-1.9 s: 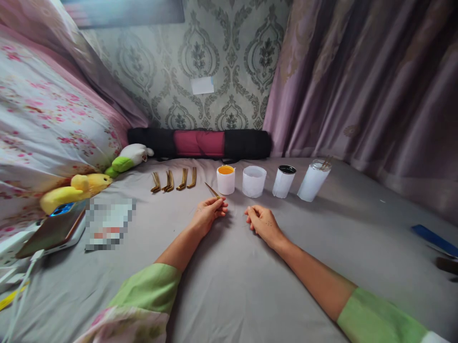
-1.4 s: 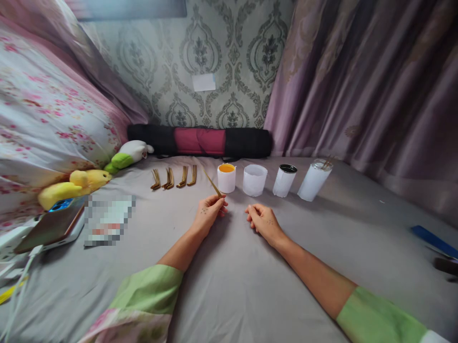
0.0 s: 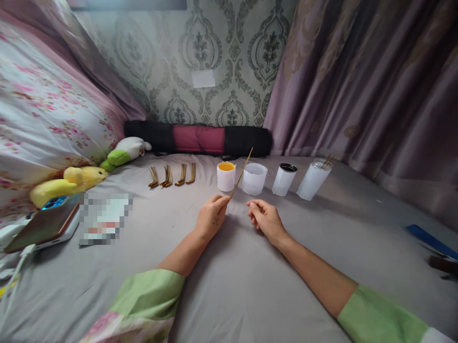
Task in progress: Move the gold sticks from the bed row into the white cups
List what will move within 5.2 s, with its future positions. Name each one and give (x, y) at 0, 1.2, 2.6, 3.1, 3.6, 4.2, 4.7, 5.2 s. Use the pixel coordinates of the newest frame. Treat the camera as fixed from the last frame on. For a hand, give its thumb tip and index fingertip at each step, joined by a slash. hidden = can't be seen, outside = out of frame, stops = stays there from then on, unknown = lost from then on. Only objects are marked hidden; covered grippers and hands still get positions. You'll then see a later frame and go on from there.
gold stick: (241, 174) (263, 196) (263, 198) (266, 198) (263, 202) (268, 205) stops
left hand: (228, 204)/(235, 199) (231, 212)/(238, 208) (235, 207)/(239, 206) (236, 203)/(239, 206) (240, 210)/(245, 210) (243, 216)/(247, 217) stops
right hand: (252, 204)/(247, 206) (251, 202)/(247, 201) (255, 200)/(251, 200) (255, 201)/(251, 201) (258, 204)/(253, 204) (260, 207)/(256, 208) (277, 200)/(273, 202) (296, 194)/(286, 197)

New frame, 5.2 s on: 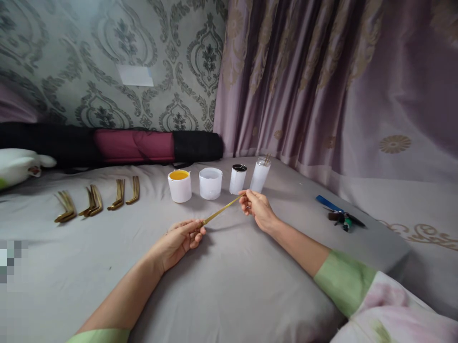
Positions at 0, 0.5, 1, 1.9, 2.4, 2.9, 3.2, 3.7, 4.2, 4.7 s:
gold stick: (225, 208) (223, 210) (227, 207) (271, 166) (287, 142) (283, 141) (279, 143) (269, 150) (267, 156) (267, 158)
right hand: (247, 190)/(241, 195) (249, 191)/(244, 195) (251, 186)/(248, 191) (299, 144)/(295, 148) (315, 119)/(306, 123) (303, 111)/(298, 120) (293, 118)/(288, 123) (275, 130)/(272, 135) (269, 142)/(267, 145) (269, 147)/(266, 149)

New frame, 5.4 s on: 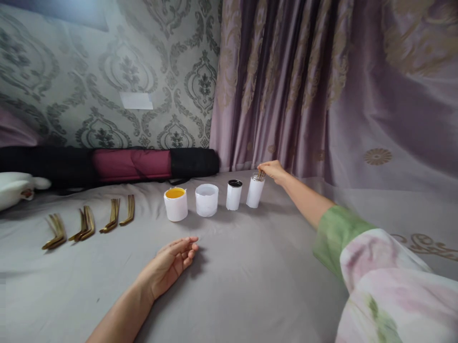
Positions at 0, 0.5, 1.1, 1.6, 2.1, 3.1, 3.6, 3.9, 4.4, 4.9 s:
left hand: (193, 241)/(197, 238) (192, 241)/(197, 238) (192, 241)/(197, 238) (192, 241)/(196, 238) (192, 242)/(196, 238) (191, 242)/(195, 237) (191, 241)/(196, 237) (191, 242)/(195, 237) (192, 240)/(196, 235) (183, 231)/(184, 229)

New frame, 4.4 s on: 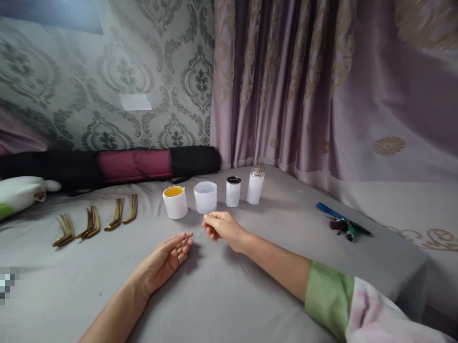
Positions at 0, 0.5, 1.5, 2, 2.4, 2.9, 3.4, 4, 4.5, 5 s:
left hand: (187, 237)/(193, 233) (179, 229)/(180, 227) (141, 214)/(138, 214) unknown

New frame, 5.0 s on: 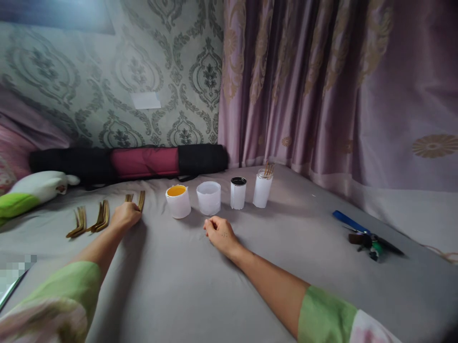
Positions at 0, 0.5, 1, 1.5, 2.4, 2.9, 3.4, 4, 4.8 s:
gold stick: hidden hidden hidden hidden (144, 203) (147, 203) (148, 206) (152, 212) (153, 215)
left hand: (139, 214)/(141, 212) (140, 212)/(140, 212) (140, 213)/(139, 212) (141, 211)/(140, 212) (148, 209)/(146, 206) (149, 213)/(151, 205) (155, 216)/(156, 210) (161, 221)/(163, 215) (164, 225)/(169, 219)

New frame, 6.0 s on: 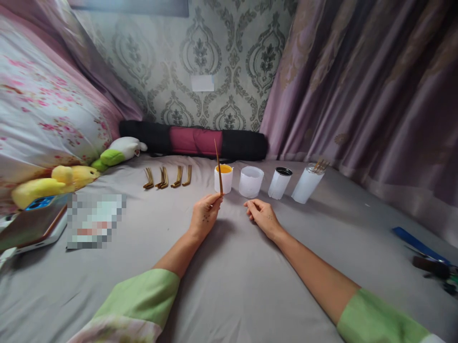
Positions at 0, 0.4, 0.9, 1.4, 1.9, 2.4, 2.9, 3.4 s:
gold stick: (219, 171) (233, 173) (245, 182) (249, 194) (256, 197) (257, 198) (263, 197) (264, 205)
left hand: (222, 201)/(226, 195) (223, 204)/(229, 199) (225, 207)/(231, 202) (226, 211)/(234, 207) (228, 213)/(235, 210) (231, 210)/(235, 207) (236, 207)/(240, 209) (242, 218)/(246, 217)
right hand: (249, 202)/(244, 206) (250, 203)/(245, 203) (250, 202)/(246, 200) (246, 205)/(243, 199) (247, 203)/(242, 202) (249, 201)/(245, 202) (253, 201)/(248, 202) (257, 207)/(253, 208)

